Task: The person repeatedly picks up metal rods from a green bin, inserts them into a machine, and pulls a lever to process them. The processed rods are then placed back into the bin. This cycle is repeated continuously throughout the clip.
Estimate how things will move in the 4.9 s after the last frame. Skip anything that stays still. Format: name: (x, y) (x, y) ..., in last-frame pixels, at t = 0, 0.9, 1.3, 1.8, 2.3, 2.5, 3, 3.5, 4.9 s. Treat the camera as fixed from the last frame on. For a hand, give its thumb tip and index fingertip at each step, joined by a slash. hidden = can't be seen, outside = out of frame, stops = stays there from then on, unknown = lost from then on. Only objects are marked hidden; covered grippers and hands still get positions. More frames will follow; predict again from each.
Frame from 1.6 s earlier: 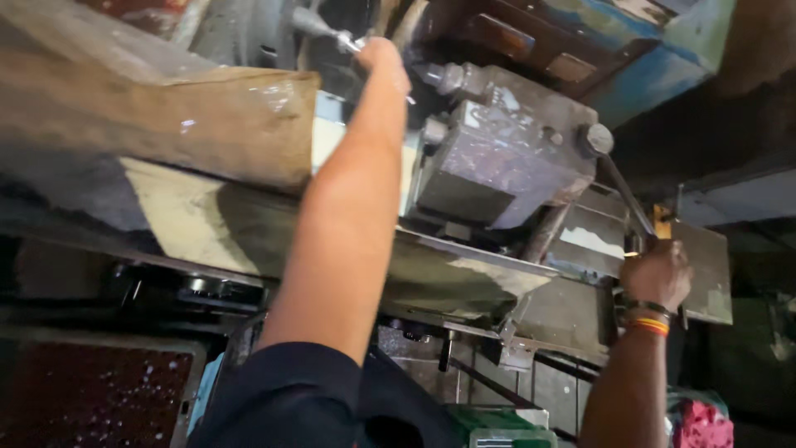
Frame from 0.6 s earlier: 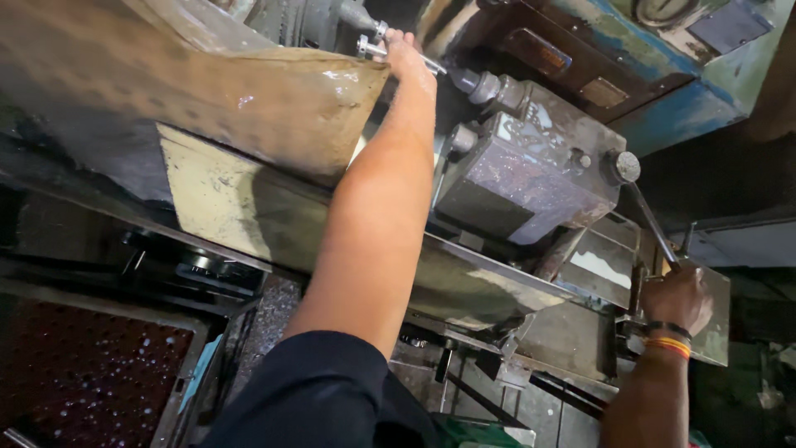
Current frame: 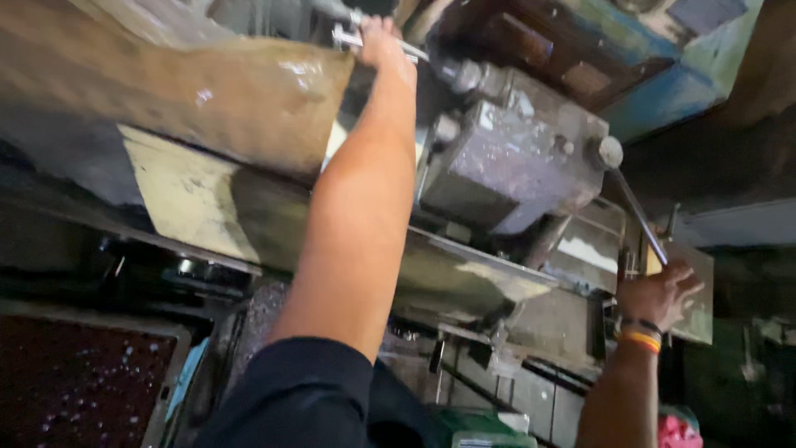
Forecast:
long steel machine lever: (638, 214) (659, 233) (659, 233) hidden hidden hidden hidden hidden hidden
shiny steel rod: (376, 49) (517, 131) (648, 208) (567, 434) outside outside outside outside outside
shiny steel rod: (396, 41) (512, 96) (512, 96) hidden hidden hidden hidden hidden hidden
small metal drive dog clamp: (340, 36) (508, 114) (666, 188) (559, 432) outside outside hidden hidden outside
small metal drive dog clamp: (357, 19) (423, 55) (499, 96) hidden hidden hidden hidden hidden hidden
left hand: (365, 18)/(369, 19) (522, 12)/(516, 12) (654, 241)/(664, 218) outside outside outside outside outside outside
right hand: (647, 282)/(694, 262) (467, 384)/(477, 373) (467, 378)/(480, 363) outside outside outside outside outside outside

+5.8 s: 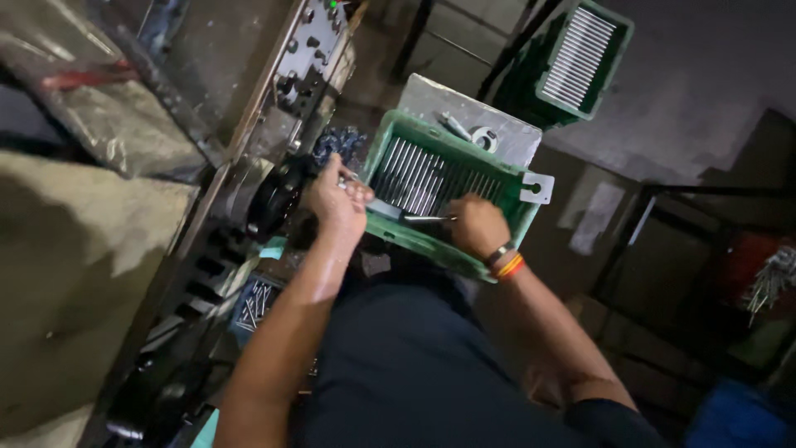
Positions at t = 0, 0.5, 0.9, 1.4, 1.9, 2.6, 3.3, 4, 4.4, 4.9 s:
shiny steel rod: hidden hidden hidden hidden hidden hidden outside (225, 394) (237, 343) (260, 293)
small metal drive dog clamp: (345, 183) (253, 264) (221, 369) outside outside outside outside (259, 354) (258, 308) hidden
left hand: (333, 155)/(344, 174) (233, 251)/(245, 265) (199, 361)/(215, 376) outside outside outside outside/(230, 445) (241, 349)/(260, 343) (240, 295)/(265, 321) (280, 280)/(296, 280)
right hand: (451, 223)/(452, 218) (445, 208)/(452, 205) (453, 200)/(461, 199) (347, 165)/(355, 152) outside outside (249, 389)/(253, 386) (259, 323)/(265, 333) (271, 274)/(282, 286) (296, 214)/(316, 224)

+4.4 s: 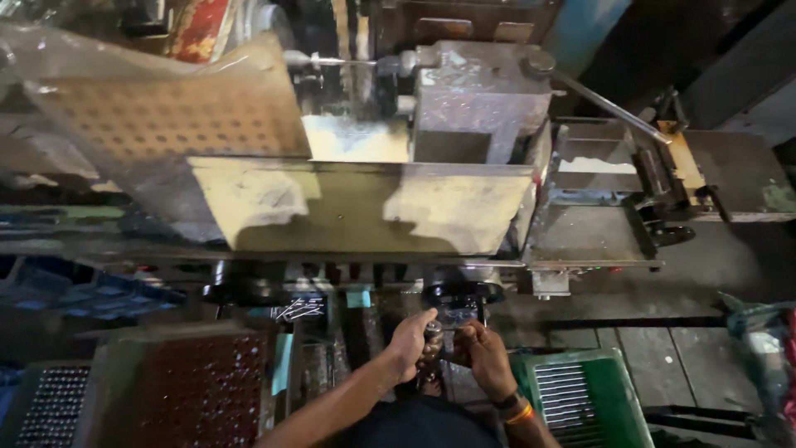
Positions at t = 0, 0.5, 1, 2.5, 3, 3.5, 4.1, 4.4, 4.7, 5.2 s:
shiny steel rod: (347, 62) (347, 62) (347, 62) (360, 85) (349, 97) (326, 49) (558, 216) (576, 307) (582, 362) (583, 432)
shiny steel rod: (448, 331) (514, 332) hidden (357, 70) (351, 67) (351, 67) hidden hidden hidden hidden
small metal drive dog clamp: (433, 329) hidden hidden (331, 74) (327, 75) hidden hidden hidden hidden hidden
small metal drive dog clamp: (315, 61) (315, 61) (315, 61) (327, 90) (317, 105) (409, 129) (577, 172) (607, 286) (603, 344) (596, 391)
left hand: (432, 309)/(424, 339) (516, 339)/(501, 348) (443, 86)/(444, 100) (336, 72)/(338, 69) (335, 71)/(338, 71) (326, 77)/(329, 82) (579, 196)/(572, 194) (614, 301)/(608, 297) (623, 358)/(603, 362) (624, 403)/(608, 408)
right hand: (465, 325)/(457, 337) (524, 321)/(525, 339) (604, 230)/(596, 250) (640, 147)/(658, 143) (625, 187)/(647, 146) (563, 319)/(550, 312) (543, 307)/(547, 294) (587, 386)/(582, 359) outside outside

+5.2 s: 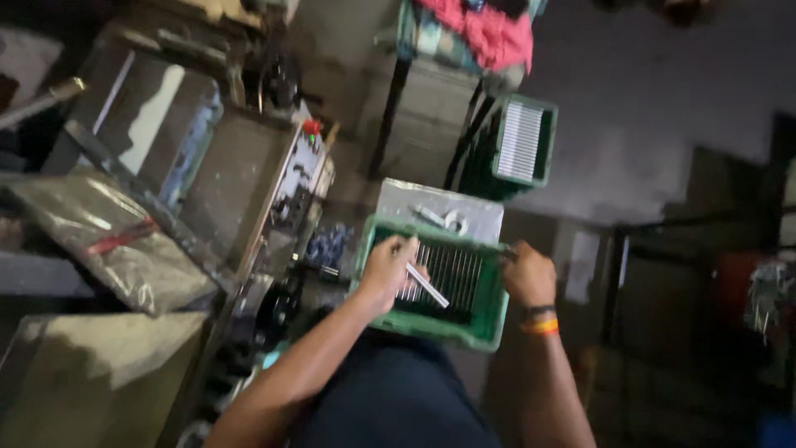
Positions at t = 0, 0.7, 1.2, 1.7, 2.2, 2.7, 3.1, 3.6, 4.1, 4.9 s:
flat slotted metal gauge: (505, 254) (412, 264) (410, 266) (447, 291) (511, 250) (507, 256) stops
shiny steel rod: (425, 284) (411, 285) (416, 294) (415, 287) (415, 306) (423, 286) (404, 275) (399, 298) hidden hidden
small metal drive dog clamp: (399, 250) hidden hidden (381, 246) (394, 261) (411, 280) (381, 265) (365, 279) (269, 362) hidden
left hand: (414, 239)/(414, 254) (389, 224)/(394, 250) (400, 233)/(403, 255) (393, 233)/(397, 261) (401, 251)/(402, 271) (427, 266)/(411, 283) (397, 244)/(393, 263) (348, 253)/(359, 268) (250, 349)/(267, 364) outside
right hand: (504, 259)/(513, 254) (409, 273)/(409, 266) (408, 274)/(404, 269) (460, 302)/(444, 290) (512, 256)/(525, 249) (433, 270)/(423, 281) (415, 266)/(413, 287) (419, 304)/(415, 297) (454, 276)/(451, 273) (327, 330)/(312, 312)

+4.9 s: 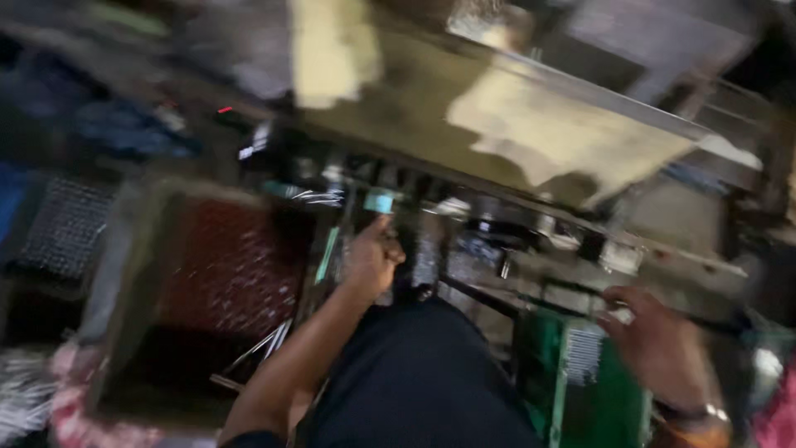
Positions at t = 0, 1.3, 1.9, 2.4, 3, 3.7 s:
shiny steel rod: hidden (276, 333) (269, 332) (344, 261) (459, 264) (531, 274)
small metal drive dog clamp: hidden (234, 345) (224, 327) (298, 267) (440, 267) (516, 267)
left hand: (381, 223)/(389, 222) (214, 336)/(228, 352) (204, 322)/(222, 322) (300, 270)/(309, 258) (439, 246)/(442, 270) (519, 248)/(514, 266)
right hand: (611, 327)/(620, 310) (279, 314)/(273, 300) (283, 319)/(288, 315) (375, 260)/(372, 270) (477, 275)/(465, 275) (559, 268)/(542, 273)

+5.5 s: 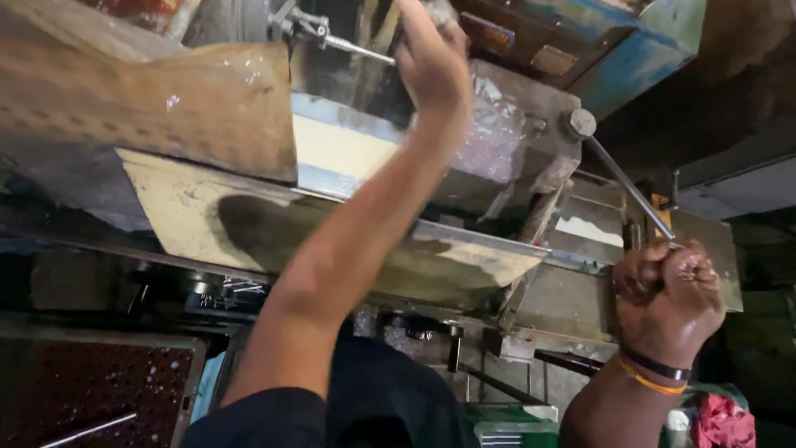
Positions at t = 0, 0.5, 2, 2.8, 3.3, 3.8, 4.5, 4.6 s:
shiny steel rod: (361, 51) (370, 57) (352, 68) (342, 80) (297, 51) (467, 173) (503, 419) (496, 439)
shiny steel rod: hidden (380, 71) (367, 56) (365, 55) (365, 55) (365, 55) hidden hidden
small metal drive dog clamp: (322, 35) (322, 35) (311, 60) (310, 72) (289, 50) (708, 177) outside outside
small metal drive dog clamp: (440, 15) hidden (332, 40) (324, 39) (324, 39) (324, 39) hidden hidden
left hand: (414, 9)/(441, 28) (355, 40)/(360, 42) (331, 47)/(337, 49) (318, 60)/(331, 62) (308, 48)/(316, 57) (527, 108)/(526, 102) (552, 441)/(534, 437) outside
right hand: (673, 246)/(660, 256) (641, 233)/(670, 217) (641, 250)/(676, 245) (642, 263)/(682, 242) (512, 380)/(515, 369) (495, 383)/(501, 365) outside outside

